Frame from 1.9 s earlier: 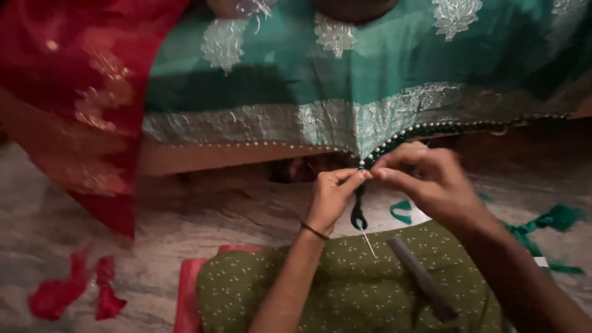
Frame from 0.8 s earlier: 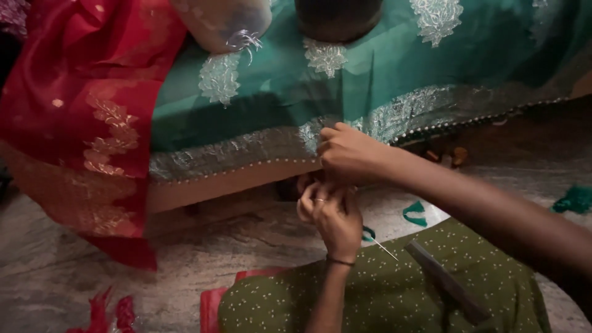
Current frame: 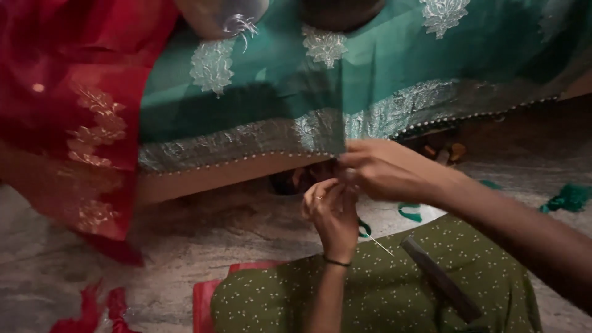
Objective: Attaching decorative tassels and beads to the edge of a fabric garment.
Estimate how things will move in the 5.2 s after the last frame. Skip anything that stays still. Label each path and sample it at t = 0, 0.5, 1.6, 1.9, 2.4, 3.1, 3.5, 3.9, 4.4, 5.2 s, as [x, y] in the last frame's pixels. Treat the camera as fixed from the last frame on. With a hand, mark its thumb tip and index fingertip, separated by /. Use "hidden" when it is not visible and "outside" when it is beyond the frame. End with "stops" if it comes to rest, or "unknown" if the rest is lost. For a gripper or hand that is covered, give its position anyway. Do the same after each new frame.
green thread bundle with needle: [364, 227] [359, 219] [354, 221] [363, 223] [366, 210] [366, 213] [360, 210] [364, 210] [365, 211] [373, 211]
left hand: [353, 187]/[347, 185] [348, 185]/[351, 184] [349, 188]/[354, 189] [356, 186]/[352, 182] [360, 183]/[361, 189] [362, 187]/[352, 185] [350, 184]/[349, 177] [352, 183]/[357, 180] stops
right hand: [355, 187]/[357, 178] [362, 183]/[353, 173] [356, 189]/[352, 179] [375, 193]/[358, 182] [377, 188]/[374, 184] [370, 176]/[368, 176] [373, 177]/[368, 176] [369, 192]/[373, 187] [366, 189]/[369, 183] [376, 186]/[373, 175]

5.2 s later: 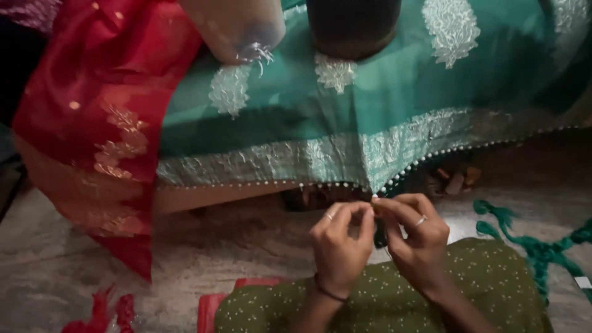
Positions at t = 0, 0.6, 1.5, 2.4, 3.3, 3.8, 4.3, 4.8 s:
green thread bundle with needle: [380, 234] [371, 235] [371, 237] [374, 229] [372, 254] [367, 249] [379, 229] [375, 224]
left hand: [370, 208]/[367, 205] [355, 202]/[358, 208] [359, 205]/[360, 208] [362, 194]/[364, 196] [368, 208]/[362, 204] [361, 206]/[360, 206] [351, 195]/[355, 208] [363, 178]/[369, 195]
right hand: [384, 208]/[381, 197] [371, 211]/[369, 199] [370, 211]/[373, 203] [386, 208]/[386, 208] [380, 206]/[377, 195] [373, 216]/[371, 205] [390, 192]/[390, 191] [382, 186]/[380, 187]

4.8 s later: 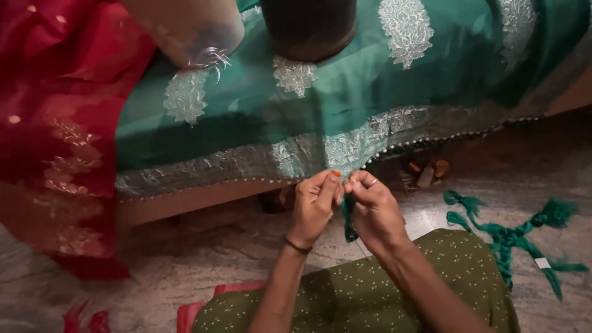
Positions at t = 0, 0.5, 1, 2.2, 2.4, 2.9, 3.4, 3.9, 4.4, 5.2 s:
green thread bundle with needle: [349, 218] [356, 219] hidden [350, 226] [350, 226] [346, 212] [342, 200] [337, 235] [337, 227] [338, 229]
black-handled scissors: hidden hidden outside [394, 256] [392, 257] [401, 250] [425, 217] [430, 215] [413, 213] [414, 214]
left hand: [334, 174]/[342, 191] [332, 190]/[327, 173] [327, 194]/[323, 196] [319, 199]/[321, 201] [320, 199]/[322, 201] [326, 175]/[318, 161] [335, 180]/[340, 179] [333, 205]/[340, 206] [332, 210]/[332, 225] [333, 210]/[329, 224]
right hand: [354, 181]/[353, 182] [359, 204]/[360, 199] outside [426, 288]/[426, 296] [418, 287]/[420, 296] [423, 284]/[422, 288] [446, 254]/[444, 242] [454, 260]/[476, 246] [439, 250]/[457, 235] [438, 252]/[461, 241]

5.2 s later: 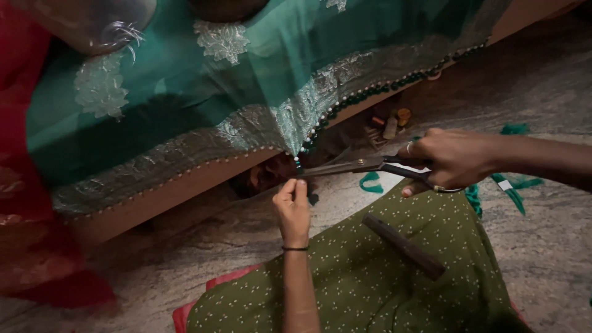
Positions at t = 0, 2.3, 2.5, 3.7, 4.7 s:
green saree with silver beaded border: [254, 85] [249, 82] [249, 84] [244, 79] [258, 85]
green thread bundle with needle: [312, 197] [306, 234] stops
left hand: [301, 180]/[300, 194] [270, 156]/[265, 152] [273, 154]/[276, 142] [287, 145]/[287, 145] [273, 143]/[276, 135]
right hand: [404, 196]/[426, 180] [345, 274]/[342, 260] [338, 236]/[331, 238] [357, 172]/[353, 177] [411, 78]/[387, 70]

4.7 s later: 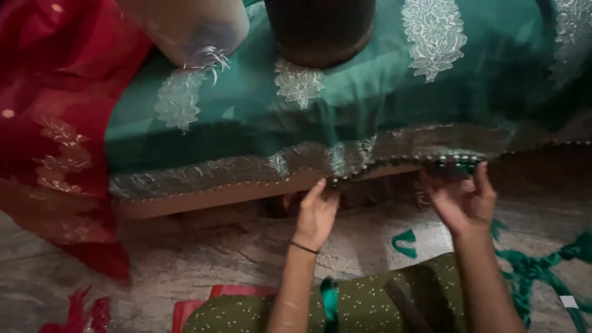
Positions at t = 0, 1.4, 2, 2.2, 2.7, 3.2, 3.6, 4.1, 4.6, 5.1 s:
left hand: [317, 184]/[321, 176] [352, 183]/[353, 175] [357, 182]/[356, 177] [356, 177]/[356, 173] [340, 180]/[343, 184] [374, 182]/[375, 177] [373, 184]/[369, 186] [353, 181]/[380, 175] [384, 183]/[385, 175] [385, 191]/[379, 179]
right hand: [483, 163]/[458, 145] [522, 152]/[504, 142] [514, 161]/[496, 152] [515, 161]/[501, 154] [518, 159]/[502, 151] [514, 160]/[500, 152] [528, 154]/[519, 147] [529, 152]/[515, 145] [532, 152]/[516, 144] [542, 158]/[528, 149]

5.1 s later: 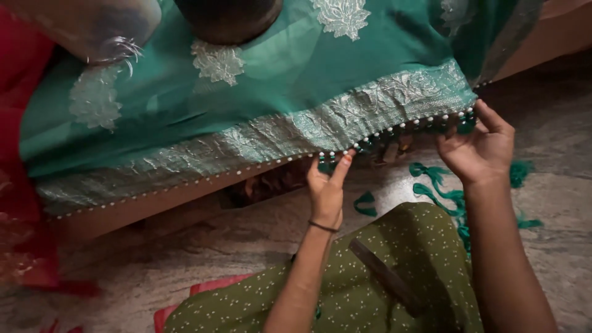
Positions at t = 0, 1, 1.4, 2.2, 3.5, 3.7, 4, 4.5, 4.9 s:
green saree with silver beaded border: [252, 98] [239, 101] [296, 67] stops
green thread bundle with needle: [317, 313] [294, 285] [286, 269] [458, 248] [463, 233] [456, 234] [458, 233] [443, 231] [431, 226]
dark brown comb: [386, 276] [386, 276] [378, 266] [364, 250] [457, 205] [479, 200] [459, 217] [471, 207] [441, 218]
left hand: [345, 159]/[338, 148] [280, 153]/[278, 144] [304, 182]/[308, 173] [381, 201]/[385, 197] [387, 247]/[387, 250] [378, 245]/[379, 248] [379, 247]/[380, 250] [364, 245]/[365, 247] [360, 243]/[362, 245]
right hand: [482, 102]/[469, 94] outside [328, 255]/[328, 250] [383, 255]/[396, 231] [462, 226]/[463, 226] [475, 218]/[474, 231] [469, 231]/[467, 231] [477, 224]/[481, 225] [461, 229]/[467, 229]

